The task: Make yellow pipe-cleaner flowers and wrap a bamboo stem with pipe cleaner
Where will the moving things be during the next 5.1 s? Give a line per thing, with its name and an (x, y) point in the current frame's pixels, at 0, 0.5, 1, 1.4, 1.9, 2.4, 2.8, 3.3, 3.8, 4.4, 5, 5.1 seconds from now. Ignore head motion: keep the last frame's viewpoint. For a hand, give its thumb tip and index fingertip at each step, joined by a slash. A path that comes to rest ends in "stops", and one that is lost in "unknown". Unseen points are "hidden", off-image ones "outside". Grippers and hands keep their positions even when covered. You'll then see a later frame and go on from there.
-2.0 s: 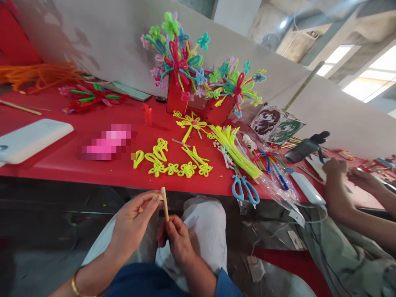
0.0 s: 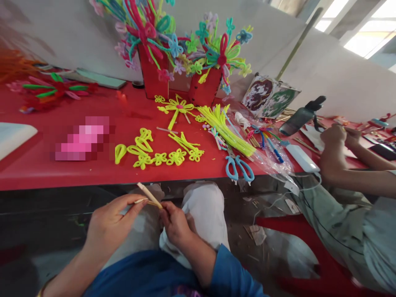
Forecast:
flat bamboo stick: (153, 200) (149, 198) (146, 196) (147, 194) (163, 191) (181, 184) (165, 188) (154, 210) (168, 233) (122, 199) (105, 209) (105, 211)
thin bamboo sliver: (142, 200) (135, 205) (132, 197) (129, 217) (125, 232) (118, 217) hidden hidden hidden hidden hidden hidden
blue-handled scissors: (235, 160) (235, 160) (235, 160) (235, 160) (235, 160) (235, 160) (235, 160) (235, 160) (235, 160) (231, 159) (248, 174) (249, 177)
left hand: (143, 200)/(145, 202) (145, 202)/(148, 206) (136, 196)/(139, 196) (145, 207)/(148, 209) (141, 223)/(151, 225) (142, 207)/(146, 205) (147, 195)/(153, 196) (119, 208)/(126, 211) (154, 250)/(156, 258) (128, 216)/(134, 211) (114, 218)/(118, 213) (115, 217)/(118, 213)
right hand: (158, 210)/(153, 210) (156, 211)/(152, 215) (157, 213)/(151, 215) (157, 210)/(153, 218) (168, 207)/(163, 211) (178, 201)/(169, 202) (170, 205)/(161, 206) (181, 210)/(176, 211) (182, 216)/(178, 213) (232, 168)/(234, 163) (247, 185)/(246, 170) (246, 188)/(246, 172)

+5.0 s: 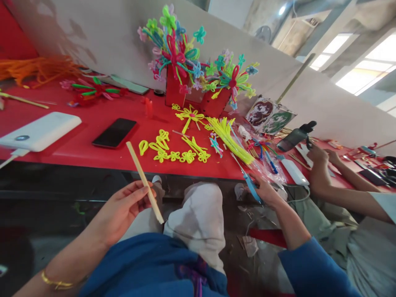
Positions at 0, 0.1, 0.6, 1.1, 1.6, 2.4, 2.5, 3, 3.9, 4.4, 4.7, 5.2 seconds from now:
flat bamboo stick: (145, 182) (145, 183) (140, 182) (146, 187) (131, 184) (130, 189) (130, 189) (132, 191) (135, 195) (144, 198) (140, 196) (143, 195)
blue-handled scissors: (247, 178) (247, 181) (229, 210) (184, 208) (194, 227) (196, 229) (196, 229) (198, 230) (201, 230) (201, 229) (208, 225) (224, 167)
left hand: (152, 188)/(151, 188) (152, 188)/(150, 187) (155, 192)/(150, 189) (164, 202)/(164, 199) (156, 201)/(156, 197) (159, 206)/(158, 204) (159, 207)/(158, 204) (152, 201)/(149, 196) (151, 203)/(147, 199) (155, 201)/(149, 201) (146, 193)/(141, 194) (152, 195)/(152, 197)
right hand: (245, 187)/(245, 175) (244, 189)/(245, 176) (215, 219)/(219, 201) (177, 223)/(180, 199) (198, 248)/(196, 218) (201, 244)/(196, 220) (201, 244)/(195, 222) (206, 244)/(197, 223) (215, 245)/(200, 228) (214, 242)/(203, 231) (218, 237)/(212, 233) (229, 176)/(230, 168)

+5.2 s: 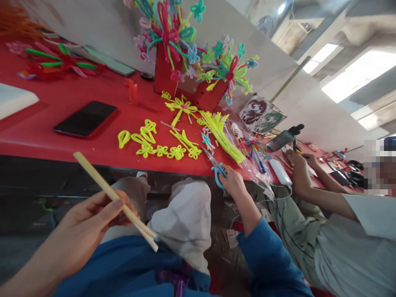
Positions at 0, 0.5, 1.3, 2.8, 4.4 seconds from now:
flat bamboo stick: (116, 199) (131, 197) (140, 200) (131, 184) (102, 188)
left hand: (129, 199)/(129, 200) (140, 198)/(140, 201) (146, 201)/(151, 201) (141, 182)/(142, 186) (108, 183)/(120, 181)
right hand: (220, 174)/(220, 166) (185, 191)/(182, 189) (137, 241)/(140, 238) (139, 211)/(139, 220) (138, 203)/(136, 190)

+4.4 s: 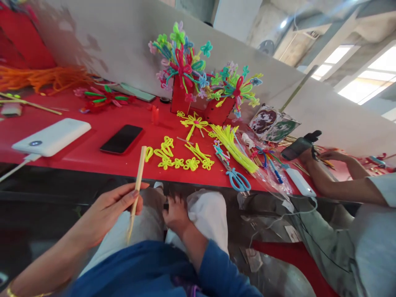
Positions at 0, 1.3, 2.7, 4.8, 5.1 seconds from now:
flat bamboo stick: (137, 194) (143, 209) (160, 200) (128, 186) (135, 187)
blue-handled scissors: (232, 172) (232, 172) (232, 172) (224, 225) (196, 223)
right hand: (159, 210)/(157, 198) (171, 255)/(158, 261) (176, 227)/(166, 227) (208, 280)/(199, 217) (175, 240)/(180, 204)

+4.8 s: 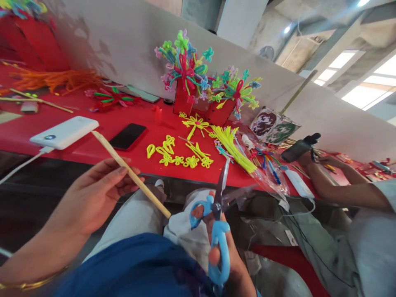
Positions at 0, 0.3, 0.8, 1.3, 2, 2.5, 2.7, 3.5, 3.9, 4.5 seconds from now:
flat bamboo stick: (132, 174) (138, 175) (99, 158) (71, 151) (59, 152) (63, 158) (56, 165) (86, 182) (86, 180) (103, 184)
blue-handled scissors: (217, 213) (189, 208) (187, 215) (177, 222) (178, 226) (180, 226) (180, 226) (179, 227) (178, 227) (175, 224)
left hand: (130, 170)/(128, 165) (137, 170)/(133, 163) (135, 188)/(134, 182) (127, 182)/(118, 175) (124, 191)/(114, 179) (88, 182)/(91, 173) (74, 178)/(71, 170) (99, 193)/(101, 186) (96, 192)/(97, 185) (110, 192)/(110, 184)
right hand: (199, 259)/(195, 208) (171, 225)/(178, 194) (169, 250)/(186, 195) (167, 255)/(179, 202) (165, 254)/(176, 204) (177, 244)/(179, 206) (174, 250)/(181, 206) (180, 245)/(179, 207) (185, 244)/(179, 207) (177, 241)/(177, 203)

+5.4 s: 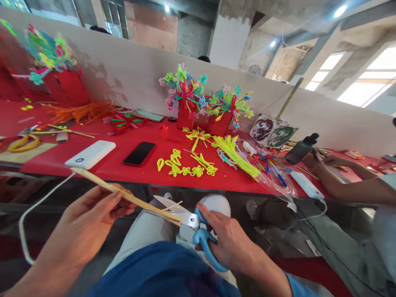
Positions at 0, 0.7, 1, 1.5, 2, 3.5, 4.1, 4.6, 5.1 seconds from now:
flat bamboo stick: (127, 196) (139, 203) (140, 203) (144, 204) (154, 206) (151, 209) (175, 205) (167, 201) (171, 186)
blue-handled scissors: (197, 224) (197, 227) (199, 227) (201, 228) (199, 224) (207, 208) (226, 168) (229, 171) (229, 171)
left hand: (128, 198)/(123, 190) (137, 201)/(136, 196) (139, 201)/(136, 195) (142, 202)/(138, 198) (142, 202)/(144, 195) (140, 198)/(138, 197) (171, 190)/(170, 190) (171, 193)/(169, 191) (178, 185)/(176, 188)
right hand: (197, 244)/(197, 206) (199, 244)/(193, 209) (204, 239)/(195, 210) (207, 239)/(197, 210) (198, 242)/(195, 206) (210, 220)/(204, 196) (221, 177)/(220, 175) (179, 198)/(178, 199) (175, 202)/(175, 209)

